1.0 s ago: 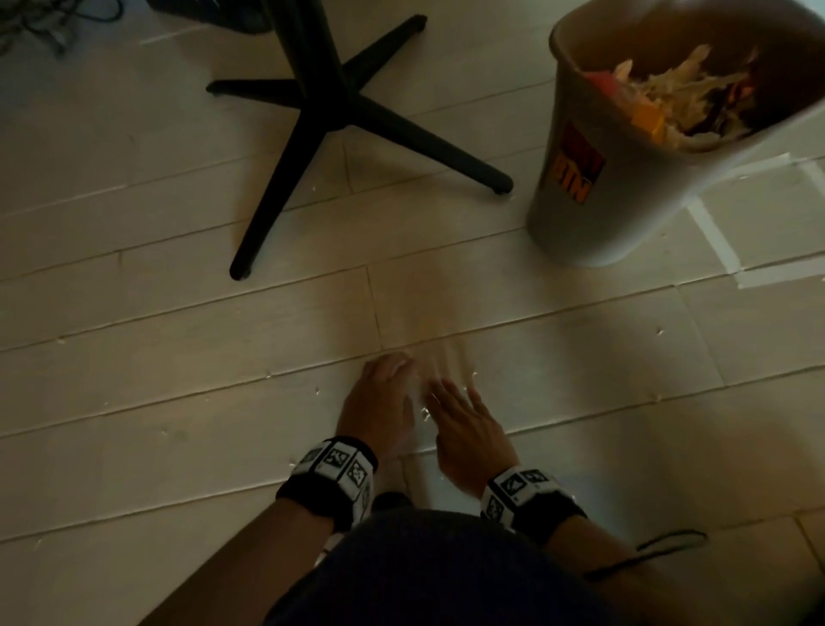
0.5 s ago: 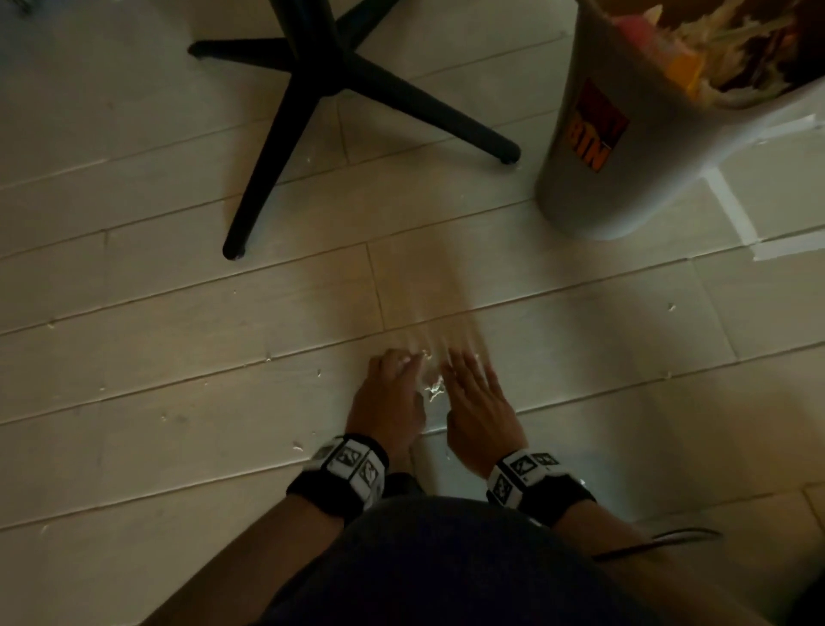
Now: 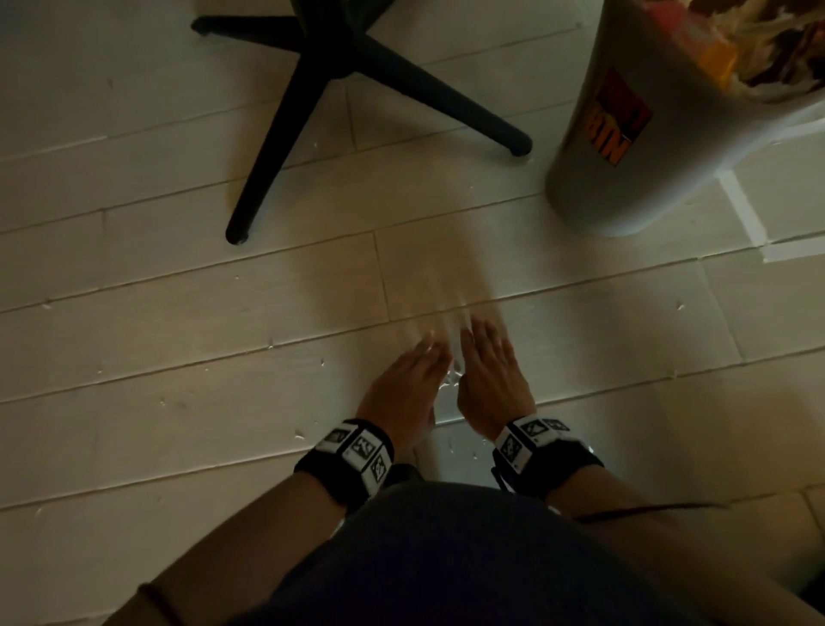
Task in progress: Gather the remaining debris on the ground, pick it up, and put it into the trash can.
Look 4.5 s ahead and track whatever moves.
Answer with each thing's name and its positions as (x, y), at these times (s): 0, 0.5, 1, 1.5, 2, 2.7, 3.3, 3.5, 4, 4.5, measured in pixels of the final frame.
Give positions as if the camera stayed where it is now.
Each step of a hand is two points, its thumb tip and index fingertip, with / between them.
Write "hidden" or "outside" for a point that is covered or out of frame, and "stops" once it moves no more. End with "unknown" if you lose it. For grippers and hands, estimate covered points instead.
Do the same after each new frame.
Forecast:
small pile of pale debris scraps: (452, 376) (441, 373) (448, 377) (457, 374) (480, 385) hidden hidden hidden hidden hidden
left hand: (429, 394)/(450, 344) (385, 383)/(395, 356) (420, 350)/(432, 321) (439, 389)/(463, 357) (476, 409)/(491, 389) (469, 407)/(478, 390) (449, 383)/(460, 363) (465, 397)/(466, 354) (425, 399)/(438, 389) (526, 153)/(527, 141)
right hand: (473, 374)/(470, 320) (483, 377)/(479, 325) (490, 372)/(481, 327) (499, 380)/(479, 346) (544, 359)/(519, 333) (542, 363)/(519, 340) (538, 364)/(516, 342) (537, 363)/(516, 341) (537, 363)/(519, 341) (526, 371)/(508, 347)

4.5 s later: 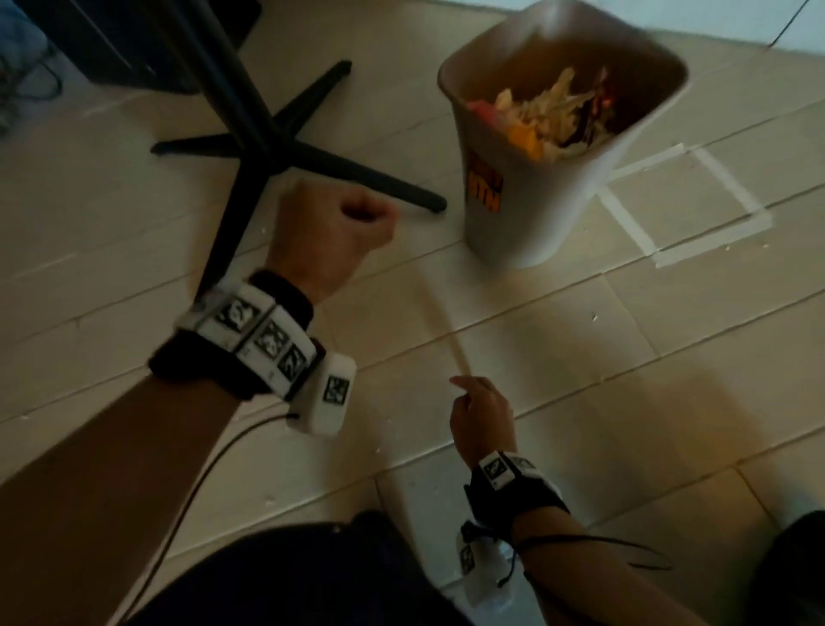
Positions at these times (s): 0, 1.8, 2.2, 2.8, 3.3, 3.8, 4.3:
right hand: (465, 399)/(448, 379) (612, 146)/(604, 129) unknown

